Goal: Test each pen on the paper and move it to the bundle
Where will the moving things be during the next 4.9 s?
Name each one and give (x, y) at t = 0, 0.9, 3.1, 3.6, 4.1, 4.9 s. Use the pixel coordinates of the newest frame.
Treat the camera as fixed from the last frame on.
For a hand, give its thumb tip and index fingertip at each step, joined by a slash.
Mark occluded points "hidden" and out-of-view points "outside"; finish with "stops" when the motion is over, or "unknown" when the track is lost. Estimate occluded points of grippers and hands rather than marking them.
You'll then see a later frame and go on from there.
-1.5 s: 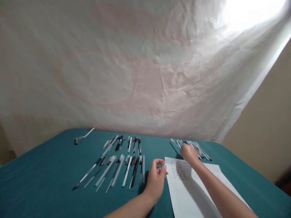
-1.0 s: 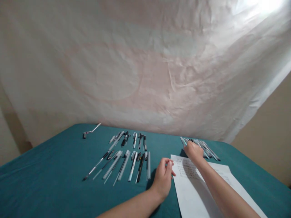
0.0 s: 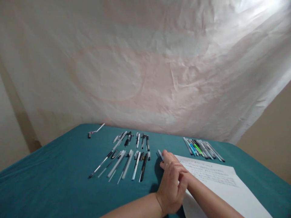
frosted translucent pen: (162, 157) (180, 158) (174, 162) (176, 167) (176, 166) (171, 159)
thin ink refill: (163, 159) (188, 138) hidden hidden hidden hidden
left hand: (185, 179)/(190, 175) (182, 166)/(179, 162) (176, 162)/(177, 162) (180, 172)/(183, 168) (180, 169)/(180, 165) (175, 161)/(175, 159)
right hand: (164, 163)/(162, 158) (187, 138)/(186, 140) (171, 152)/(170, 154) (154, 160)/(150, 158) unknown

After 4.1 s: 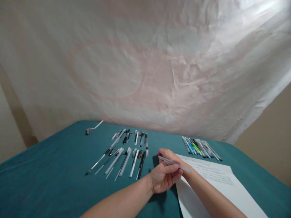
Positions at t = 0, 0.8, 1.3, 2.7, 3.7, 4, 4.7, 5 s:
frosted translucent pen: (174, 164) (169, 158) stops
small black pen end plug: hidden (187, 163) (186, 163) (181, 160) stops
left hand: (178, 167)/(178, 163) (173, 160)/(173, 158) stops

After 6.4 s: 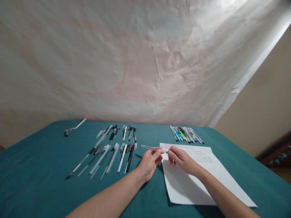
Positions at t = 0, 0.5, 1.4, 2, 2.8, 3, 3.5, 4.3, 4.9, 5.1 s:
frosted translucent pen: (155, 148) (159, 151) (205, 155) (206, 159) (206, 159) (207, 159) (206, 159) (207, 159) (206, 160) (193, 158)
small black pen end plug: (167, 152) (166, 163) (220, 154) (220, 156) (218, 157) (220, 157) (218, 158) (219, 156) (220, 165) (206, 163)
left hand: (162, 151)/(161, 150) (162, 149)/(165, 156) (175, 181)/(181, 176) (177, 181)/(183, 177) (177, 180)/(182, 176) (177, 181)/(182, 177) (177, 180)/(182, 177) (176, 180)/(181, 176) (160, 159)/(161, 158) (141, 145)/(141, 145)
right hand: (169, 152)/(170, 159) (171, 150)/(165, 150) (195, 153)/(194, 156) (196, 157)/(198, 162) (196, 158)/(198, 162) (196, 158)/(199, 163) (197, 158)/(198, 162) (197, 159)/(199, 163) (194, 157)/(194, 158) (181, 156)/(180, 155)

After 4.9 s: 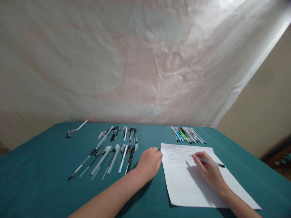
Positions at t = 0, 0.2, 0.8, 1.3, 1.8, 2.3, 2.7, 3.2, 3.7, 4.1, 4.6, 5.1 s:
frosted translucent pen: (207, 161) (192, 159) (156, 156) (158, 159) (157, 162) (158, 161) (158, 162) (160, 165) (154, 154) (150, 151) (168, 133) (171, 132)
small black pen end plug: (222, 166) (206, 164) (167, 166) (167, 171) (167, 180) (167, 177) (166, 181) (167, 184) (162, 168) hidden hidden hidden
clear pen cap: (136, 147) hidden hidden hidden (146, 140) (149, 143) (152, 144) (153, 146) (146, 140) (144, 140) (166, 127) (169, 128)
left hand: (160, 160)/(161, 159) (141, 146)/(141, 146) (139, 146)/(139, 146) (141, 147)/(144, 149) (147, 139)/(146, 138) (149, 141)/(148, 139) (151, 142)/(150, 141) (153, 142)/(152, 142) (149, 142)/(146, 139) (146, 142)/(143, 138) (150, 149)/(148, 143) (150, 151)/(149, 144)
right hand: (194, 158)/(195, 159) (182, 157)/(180, 156) (155, 155)/(152, 152) (155, 157)/(153, 154) (156, 161)/(151, 155) (156, 159)/(152, 155) (156, 159)/(151, 159) (157, 161)/(153, 163) (157, 155)/(151, 149) (155, 157)/(156, 162) (169, 136)/(171, 138) (173, 135)/(174, 134)

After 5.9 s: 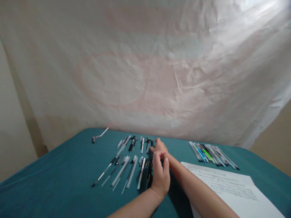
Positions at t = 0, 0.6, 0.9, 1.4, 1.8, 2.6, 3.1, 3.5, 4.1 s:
clear pen with black grip: (152, 147) (162, 150) (174, 155) (179, 156) (184, 157) (186, 159) (173, 154) (166, 151) (168, 150)
thin black ink refill: hidden hidden hidden (180, 150) (201, 137) (195, 141) hidden hidden hidden
left hand: (167, 159)/(167, 155) (168, 159)/(167, 155) (171, 160)/(166, 152) (176, 165)/(175, 158) (179, 170)/(181, 167) (181, 171)/(183, 169) (175, 165)/(175, 163) (170, 162)/(171, 160) (171, 161)/(172, 160)
right hand: (153, 147)/(156, 142) (165, 157)/(166, 158) (170, 160)/(170, 160) (175, 156)/(177, 159) (198, 140)/(196, 143) (193, 144)/(192, 148) (168, 148)/(168, 150) (152, 142)/(150, 140) (162, 149)/(160, 150)

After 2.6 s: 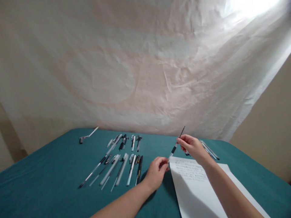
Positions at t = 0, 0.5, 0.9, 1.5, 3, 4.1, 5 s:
clear pen with black grip: (172, 153) (159, 149) (152, 146) (154, 146) (173, 154) stops
left hand: (168, 165)/(170, 163) (163, 160)/(162, 158) (158, 157)/(159, 155) (159, 157)/(160, 155) (168, 164)/(170, 162) (170, 165)/(171, 164) (172, 166)/(172, 165)
right hand: (178, 139)/(178, 143) (157, 145)/(157, 147) (143, 140)/(141, 138) (152, 146)/(150, 147) (177, 144)/(175, 145) stops

